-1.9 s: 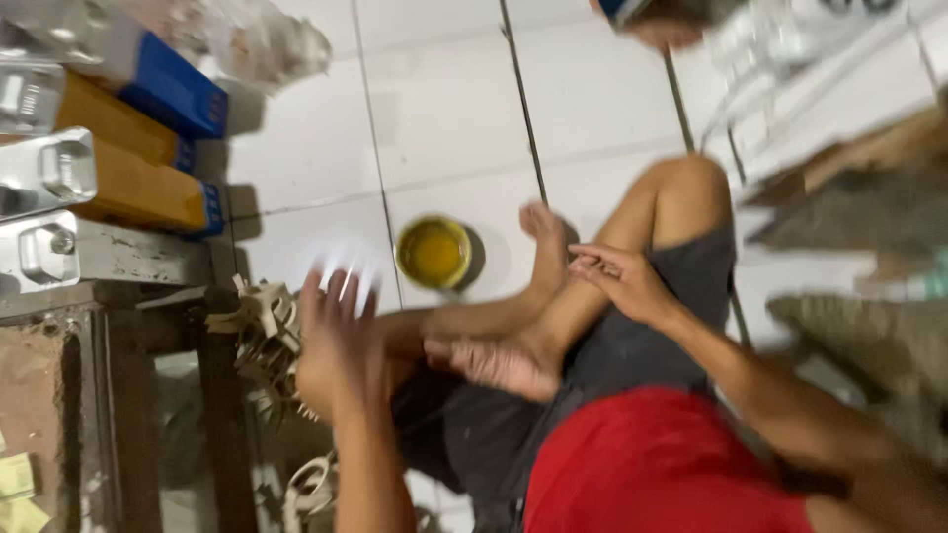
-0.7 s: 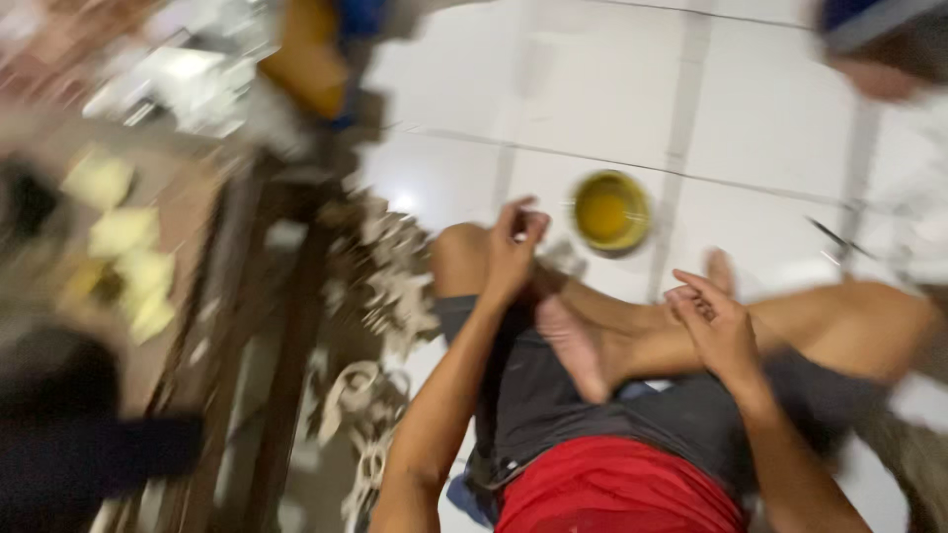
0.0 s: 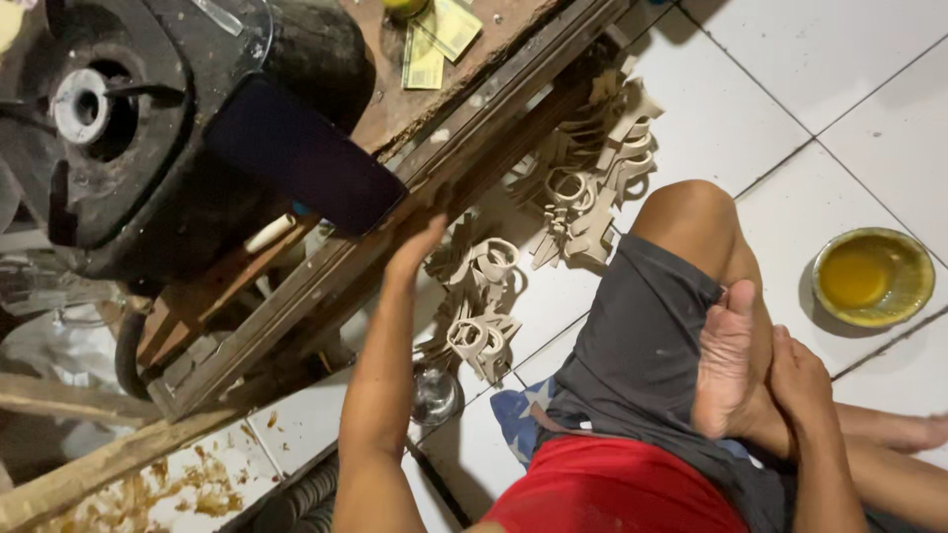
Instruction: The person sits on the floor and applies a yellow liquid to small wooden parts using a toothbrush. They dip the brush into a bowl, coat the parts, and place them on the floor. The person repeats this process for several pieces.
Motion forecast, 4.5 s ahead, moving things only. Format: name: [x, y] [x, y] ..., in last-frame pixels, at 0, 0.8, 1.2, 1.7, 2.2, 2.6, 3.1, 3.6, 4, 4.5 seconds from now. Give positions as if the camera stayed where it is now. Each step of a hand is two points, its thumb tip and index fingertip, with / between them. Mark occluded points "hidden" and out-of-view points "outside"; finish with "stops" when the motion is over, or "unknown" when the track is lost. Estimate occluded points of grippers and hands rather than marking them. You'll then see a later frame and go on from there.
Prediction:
blue toothbrush: hidden hidden [442, 254] [869, 329] [878, 340] [894, 346] [901, 308] outside outside outside
left hand: [443, 208]/[442, 213] [381, 222]/[371, 216] [436, 227]/[437, 225] [828, 341]/[826, 315] [821, 262]/[834, 241] [816, 245]/[817, 244] [818, 251]/[817, 256] [819, 242]/[820, 246] [811, 233]/[809, 234] [806, 250]/[809, 245]
right hand: [782, 328]/[772, 348] [772, 322]/[790, 307] [734, 336]/[738, 316] [816, 329]/[801, 314] [891, 338]/[864, 310] [892, 373]/[901, 358] [903, 335]/[903, 318] outside outside outside

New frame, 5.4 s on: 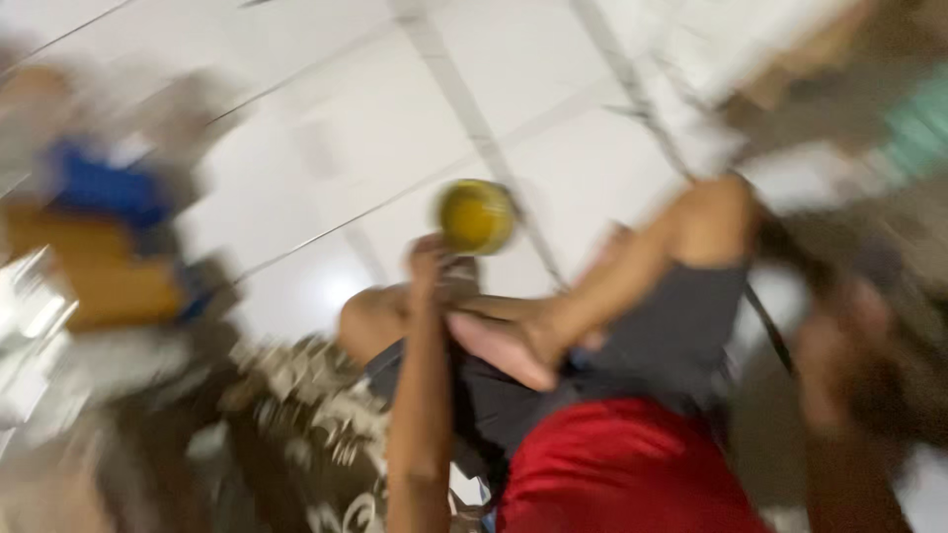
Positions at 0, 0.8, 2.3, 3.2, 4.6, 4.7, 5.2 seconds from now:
blue toothbrush: hidden [578, 207] [493, 287] [468, 261] [457, 300] [455, 282] [467, 251]
beige strappy sandal upper: hidden hidden [469, 290] [472, 304] [479, 358] [472, 352] [470, 319]
left hand: [432, 233]/[445, 233] [265, 342]/[245, 335] [450, 287]/[452, 273] [445, 304]/[445, 289] [442, 343]/[439, 327] [430, 337]/[414, 318] [463, 340]/[453, 325]
right hand: [857, 280]/[860, 275] [557, 225]/[550, 219] [482, 285]/[461, 273] [469, 304]/[458, 243] [477, 328]/[460, 319] [465, 321]/[451, 307] [471, 284]/[459, 265]

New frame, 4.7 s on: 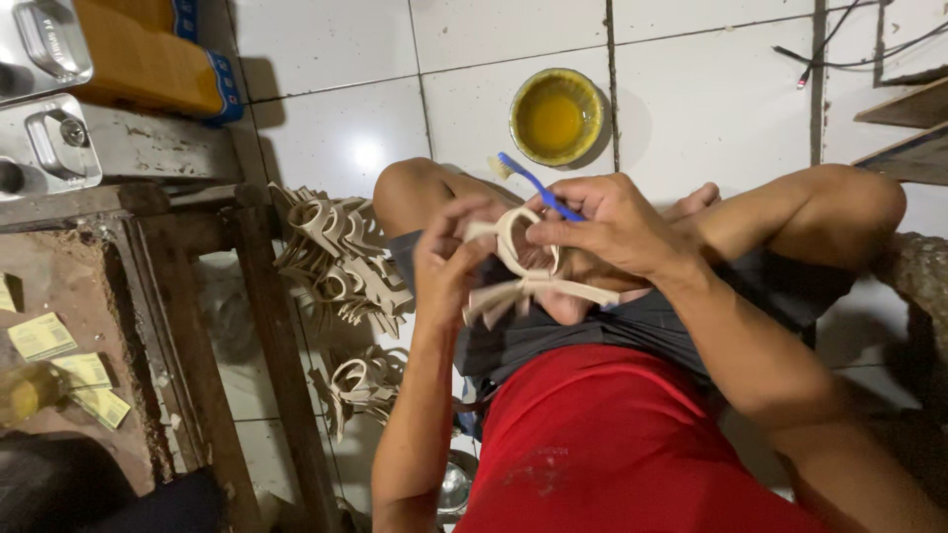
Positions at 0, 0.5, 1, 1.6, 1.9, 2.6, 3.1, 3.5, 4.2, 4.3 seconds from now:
blue toothbrush: [539, 188] [569, 158] [614, 168] [637, 215] [631, 165] [570, 175] [572, 171] [615, 170] [640, 166] [656, 162]
beige strappy sandal upper: [527, 269] [542, 235] [536, 249] [525, 244] [529, 239] [532, 254] [548, 253] [546, 224] [554, 225] [554, 244]
left hand: [489, 238]/[477, 210] [525, 254]/[523, 235] [491, 270]/[491, 259] [482, 251]/[493, 217] [502, 278]/[515, 263] [538, 248]/[538, 259] [541, 242]/[544, 232] [527, 217]/[529, 201] [541, 221]/[541, 202] [550, 231]/[551, 220]
right hand: [535, 235]/[523, 214] [559, 197]/[551, 170] [586, 215]/[568, 207] [581, 237]/[577, 220] [628, 184]/[598, 205] [551, 237]/[534, 197] [542, 201]/[545, 197] [568, 210]/[564, 201] [581, 203]/[575, 209] [596, 200]/[605, 182]

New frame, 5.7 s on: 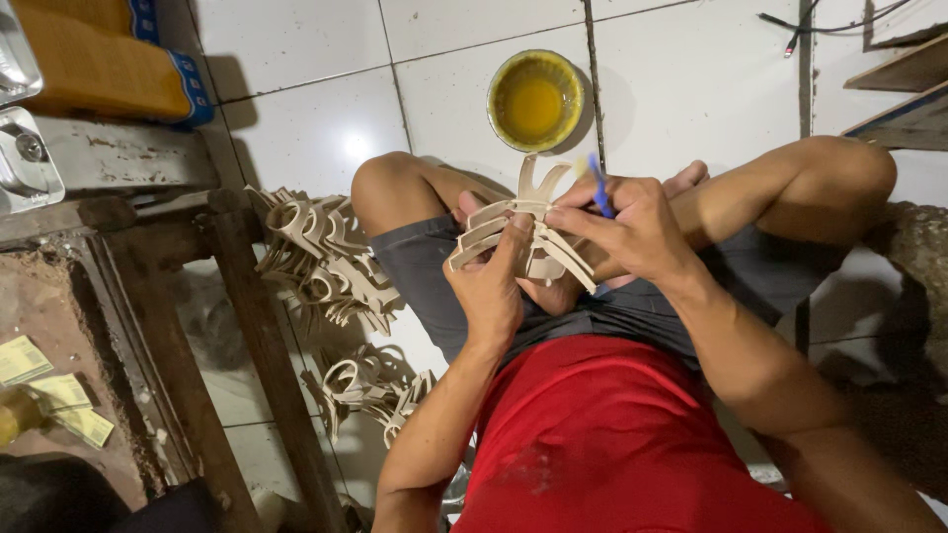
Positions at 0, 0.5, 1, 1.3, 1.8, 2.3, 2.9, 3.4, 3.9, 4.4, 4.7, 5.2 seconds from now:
blue toothbrush: [598, 185] [592, 169] [614, 147] [605, 154] [626, 134] [614, 166] [627, 137] [660, 155] [650, 150] [637, 158] [613, 186] [576, 204]
beige strappy sandal upper: [530, 228] [548, 236] [557, 231] [552, 236] [557, 222] [543, 271] [524, 220] [527, 222] [530, 221] [550, 292] [553, 294] [519, 290]
left hand: [518, 224]/[516, 215] [530, 232]/[530, 220] [544, 240]/[539, 223] [547, 247]/[531, 234] [538, 242]/[543, 220] [524, 242]/[555, 262] [514, 243]/[501, 213] [509, 236]/[489, 204] [495, 230]/[482, 201] [530, 256]/[536, 225] [534, 255]/[542, 230] [496, 228]/[502, 227]
right hand: [558, 217]/[554, 212] [567, 209]/[567, 206] [571, 194]/[570, 202] [562, 199]/[565, 207] [579, 178]/[576, 182] [574, 248]/[550, 211] [573, 186]/[577, 171] [576, 191]/[587, 165] [580, 193]/[591, 170] [583, 200]/[560, 199] [551, 226]/[559, 222] [552, 261]/[536, 218]

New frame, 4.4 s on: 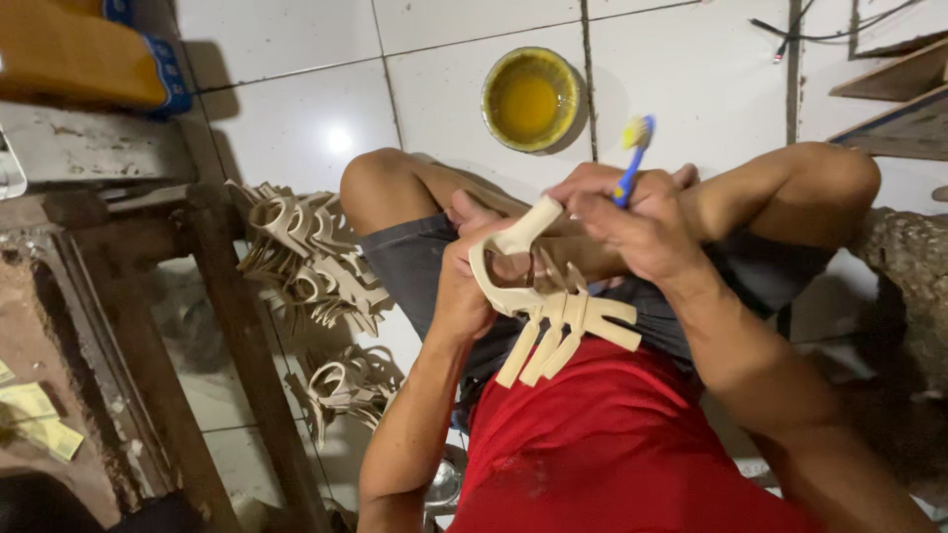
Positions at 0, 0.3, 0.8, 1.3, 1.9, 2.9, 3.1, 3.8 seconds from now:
blue toothbrush: [634, 160] [610, 188] [573, 205] [544, 225] [554, 120] [632, 187] [598, 192] [615, 139]
beige strappy sandal upper: [545, 293] [548, 295] [513, 291] [503, 289] [492, 278] [535, 274] [528, 283] [521, 284]
left hand: [525, 257]/[530, 226] [529, 256]/[536, 231] [490, 228]/[496, 227] [475, 234]/[485, 226] [459, 226]/[453, 218] [515, 204]/[521, 183] [517, 207]/[523, 183] [511, 219]/[513, 189]
right hand: [579, 201]/[556, 200] [547, 227]/[555, 222] [548, 262]/[531, 218] [559, 239]/[541, 214] [574, 133]/[560, 120] [649, 193]/[645, 178] [617, 201]/[601, 176] [630, 156]/[622, 137]

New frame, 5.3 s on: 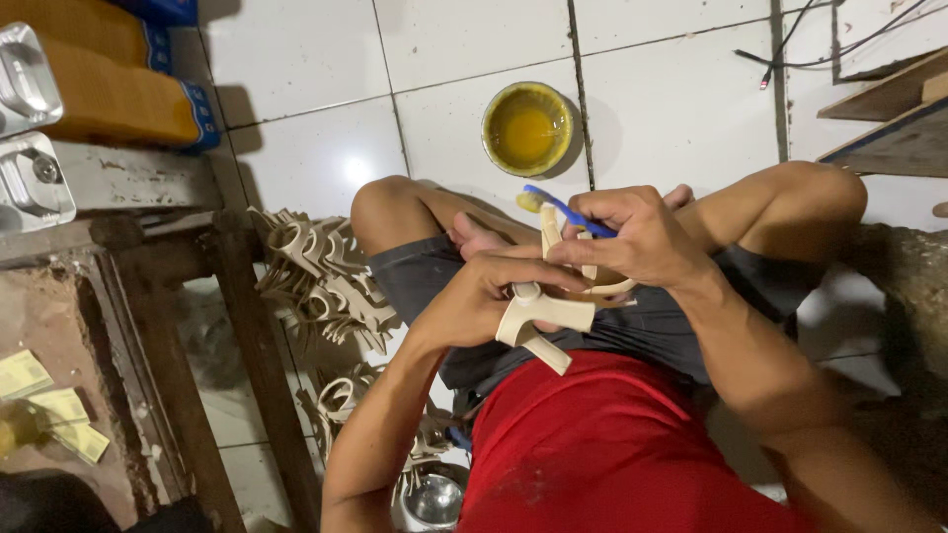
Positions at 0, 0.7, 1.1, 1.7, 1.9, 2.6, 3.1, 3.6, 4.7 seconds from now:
blue toothbrush: [570, 215] [594, 238] [588, 247] [598, 238] [613, 247] [628, 227] [625, 205] [586, 188] [607, 230]
beige strappy sandal upper: [551, 296] [536, 318] [535, 326] [528, 308] [527, 309] [520, 283] [528, 267] [538, 287] [519, 290]
left hand: [554, 327]/[580, 288] [539, 339]/[567, 295] [539, 352]/[569, 304] [531, 331]/[560, 277] [530, 334]/[558, 278] [534, 319]/[540, 248] [538, 285]/[539, 247] [553, 292]/[557, 252] [518, 288]/[534, 241]
right hand: [559, 255]/[576, 244] [619, 252]/[597, 222] [613, 251]/[592, 234] [630, 244]/[611, 229] [632, 244]/[618, 231] [640, 233]/[626, 208] [607, 240]/[600, 224] [577, 239]/[572, 201] [634, 239]/[615, 220]

